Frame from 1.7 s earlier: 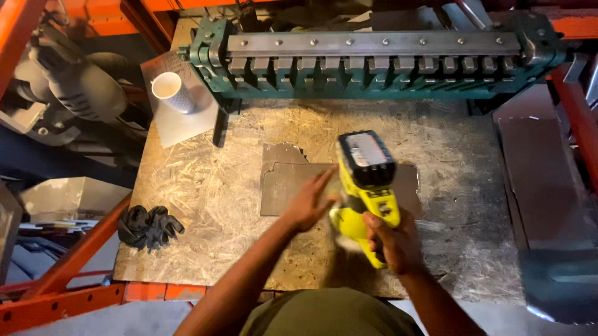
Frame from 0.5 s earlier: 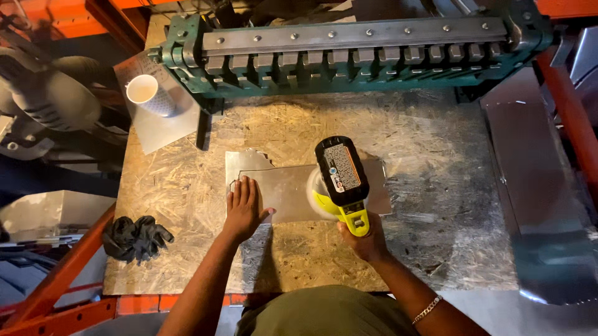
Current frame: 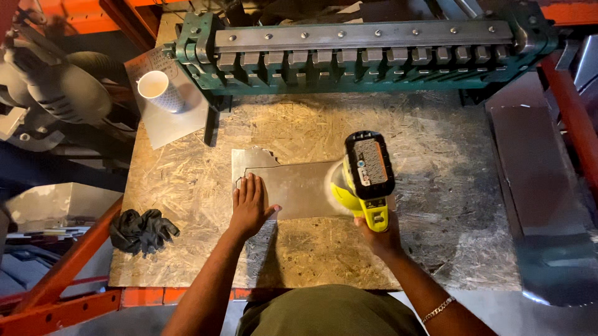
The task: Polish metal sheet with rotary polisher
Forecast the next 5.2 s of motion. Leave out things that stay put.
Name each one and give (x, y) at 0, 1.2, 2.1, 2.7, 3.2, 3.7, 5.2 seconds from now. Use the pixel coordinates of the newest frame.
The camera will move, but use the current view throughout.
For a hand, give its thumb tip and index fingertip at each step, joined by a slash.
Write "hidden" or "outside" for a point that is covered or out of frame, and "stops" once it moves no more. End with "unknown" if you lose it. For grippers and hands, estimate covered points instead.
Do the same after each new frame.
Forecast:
yellow and black cordless rotary polisher: (364, 182) (360, 180) (372, 177) (339, 179) (333, 180) (372, 177) (340, 178)
right hand: (353, 221)/(362, 219) (348, 219)/(357, 216) (363, 215)/(371, 210) (336, 219)/(346, 215) (340, 213)/(345, 216) (359, 212)/(374, 210) (339, 217)/(352, 208)

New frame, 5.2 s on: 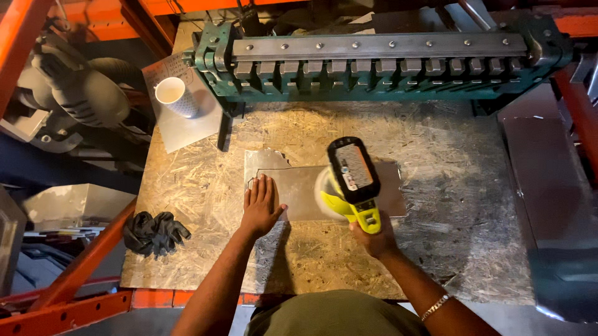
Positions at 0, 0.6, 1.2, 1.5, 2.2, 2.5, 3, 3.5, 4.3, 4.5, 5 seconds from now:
yellow and black cordless rotary polisher: (350, 185) (385, 176) (365, 183) (347, 177) (367, 189) (387, 187) (392, 181) (371, 176) (340, 176) (354, 179) (378, 176)
right hand: (350, 224)/(363, 215) (377, 212)/(384, 210) (355, 223)/(369, 215) (342, 219)/(352, 214) (362, 229)/(374, 224) (374, 224)/(388, 220) (382, 220)/(386, 217) (366, 214)/(370, 210) (345, 212)/(351, 211) (351, 218)/(368, 208) (368, 215)/(375, 211)

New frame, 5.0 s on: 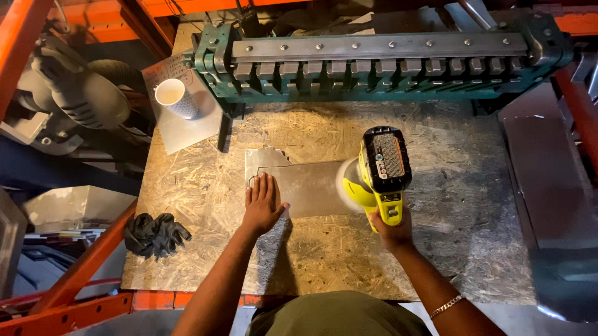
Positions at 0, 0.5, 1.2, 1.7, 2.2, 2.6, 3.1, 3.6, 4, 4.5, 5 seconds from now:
yellow and black cordless rotary polisher: (378, 176) (395, 195) (375, 173) (334, 171) (347, 176) (356, 175) (335, 173) (322, 173) (327, 177) (360, 182) (385, 183)
right hand: (368, 215)/(376, 211) (384, 235)/(385, 237) (365, 209)/(372, 211) (331, 209)/(341, 204) (345, 216)/(354, 212) (353, 216)/(363, 217) (332, 215)/(338, 206) (324, 212)/(327, 208) (329, 216)/(332, 210) (354, 225)/(362, 219) (373, 221)/(383, 221)

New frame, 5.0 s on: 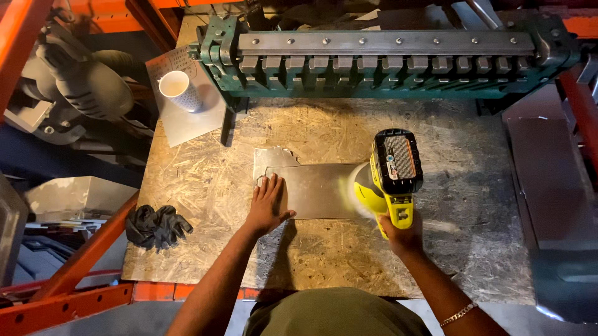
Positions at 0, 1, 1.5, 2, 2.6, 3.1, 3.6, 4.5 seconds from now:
yellow and black cordless rotary polisher: (389, 180) (345, 176) (376, 180) (370, 180) (339, 178) (355, 192) (400, 182) (363, 182)
right hand: (376, 217)/(386, 218) (341, 217)/(349, 215) (365, 218)/(374, 217) (364, 220)/(371, 220) (342, 218)/(349, 213) (354, 231)/(364, 224) (387, 220)/(393, 221) (356, 222)/(364, 223)

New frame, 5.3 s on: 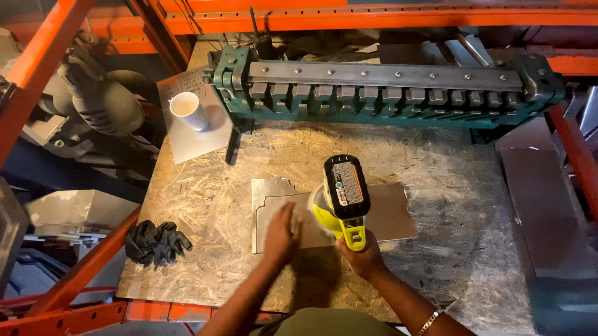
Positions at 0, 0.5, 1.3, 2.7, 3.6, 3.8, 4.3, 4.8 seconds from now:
yellow and black cordless rotary polisher: (342, 203) (342, 206) (317, 204) (263, 197) (265, 175) (259, 170) (265, 174) (286, 195)
left hand: (301, 226)/(294, 203) (355, 241)/(349, 231) (321, 238)/(315, 247) (273, 227)/(273, 240) (274, 200)/(274, 210) (267, 193)/(269, 205) (270, 199)/(271, 210) (288, 223)/(286, 231)
right hand: (338, 244)/(345, 242) (335, 244)/(333, 231) (363, 231)/(373, 204) (354, 235)/(372, 200) (359, 235)/(373, 204) stops

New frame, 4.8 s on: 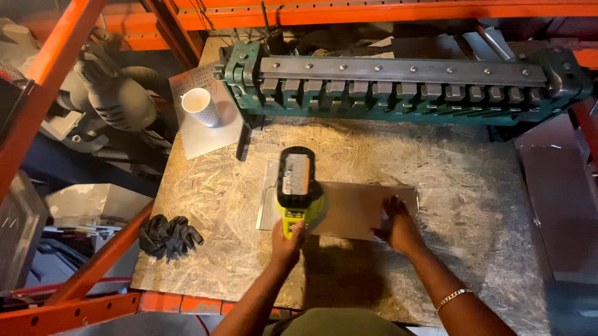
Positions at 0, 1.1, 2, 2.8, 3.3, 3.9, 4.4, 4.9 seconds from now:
yellow and black cordless rotary polisher: (297, 191) (325, 193) (272, 197) (341, 200) (318, 194) (279, 184) (279, 170) (264, 172)
left hand: (299, 220)/(297, 227) (325, 226)/(323, 229) (277, 225)/(277, 235) (335, 232)/(334, 236) (319, 227)/(316, 231) (283, 211)/(283, 220) (283, 194)/(285, 205) (271, 193)/(273, 204)

